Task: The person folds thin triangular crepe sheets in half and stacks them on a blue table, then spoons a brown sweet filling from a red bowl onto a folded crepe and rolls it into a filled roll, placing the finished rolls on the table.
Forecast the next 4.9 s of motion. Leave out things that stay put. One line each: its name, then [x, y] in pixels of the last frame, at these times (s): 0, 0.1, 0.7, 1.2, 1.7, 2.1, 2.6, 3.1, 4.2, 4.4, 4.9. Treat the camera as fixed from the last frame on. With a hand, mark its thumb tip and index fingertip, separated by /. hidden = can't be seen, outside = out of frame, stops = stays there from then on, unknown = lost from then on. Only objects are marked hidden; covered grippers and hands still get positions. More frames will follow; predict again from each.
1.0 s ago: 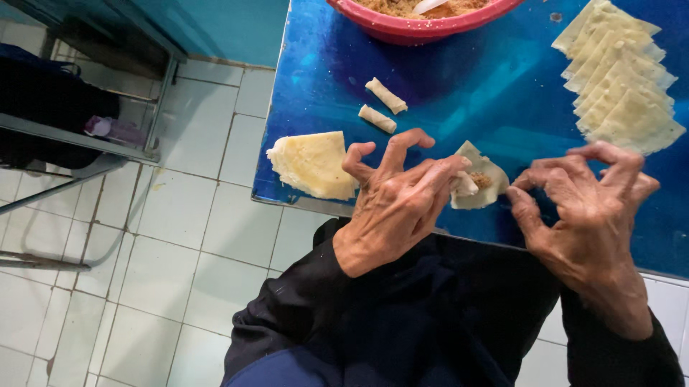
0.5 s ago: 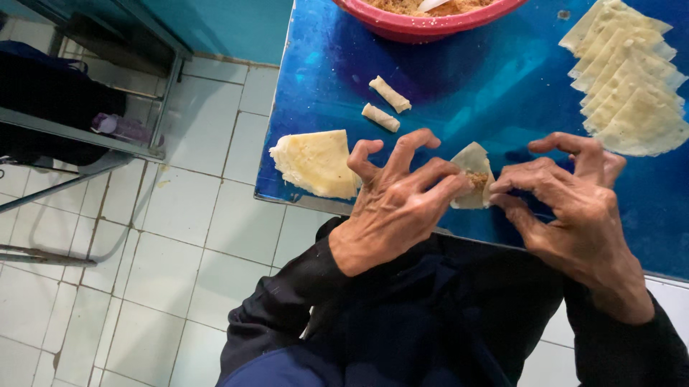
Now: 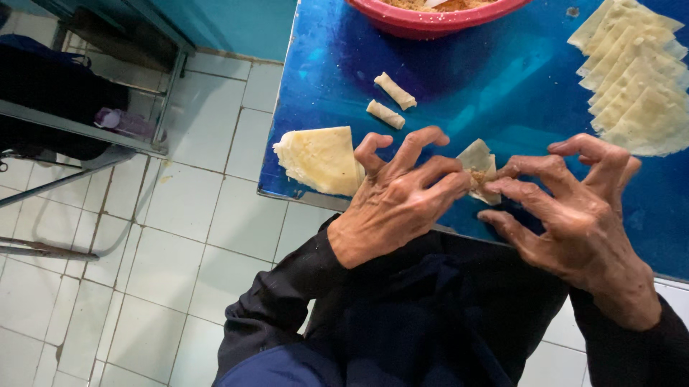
crepe roll with brown filling: [478, 174] [479, 173] [478, 166] [477, 162] [477, 158] [480, 157] hidden hidden [454, 86] [464, 133] [482, 158]
left hand: [460, 193]/[460, 183] [462, 196]/[462, 183] [455, 180]/[466, 167] [457, 180]/[462, 173] [462, 176]/[466, 165] [464, 171]/[462, 166] [456, 161]/[471, 151] [435, 153]/[470, 124] [412, 154]/[406, 111] [440, 159]/[440, 112] [465, 164]/[466, 144]
right hand: [487, 220]/[494, 192] [492, 210]/[493, 191] [503, 181]/[500, 170] [494, 190]/[489, 171] [494, 179]/[492, 158] [494, 178]/[497, 163] [492, 167]/[497, 156] [486, 174]/[500, 131] [462, 105]/[467, 82] [476, 135]/[474, 120] [506, 171]/[506, 144]

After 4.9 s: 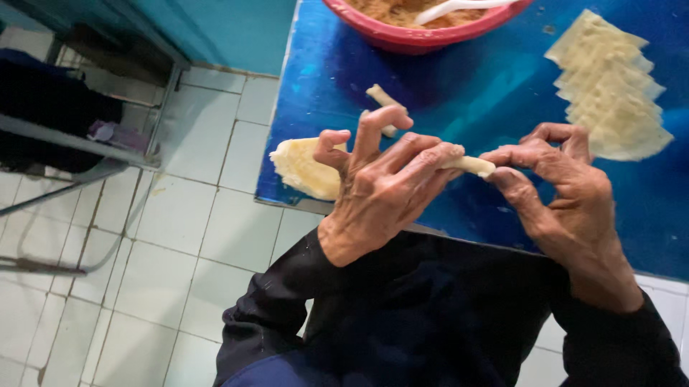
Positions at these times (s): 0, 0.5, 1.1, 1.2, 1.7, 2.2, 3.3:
crepe roll with brown filling: [469, 164] [385, 99] [390, 81] stops
thin triangular crepe sheet: [625, 129] [625, 129] [636, 109] [628, 110] [610, 125] [611, 126] [616, 127]
left hand: [453, 169]/[453, 151] [439, 133]/[436, 106] [557, 193]/[582, 144] [560, 192]/[596, 142] [559, 187]/[584, 139] [559, 189]/[573, 146] [527, 176]/[573, 111]
right hand: [491, 176]/[491, 151] [633, 155]/[637, 145] outside [681, 115]/[688, 115] [641, 135]/[657, 129] [622, 140]/[643, 125] [646, 130]/[649, 130]

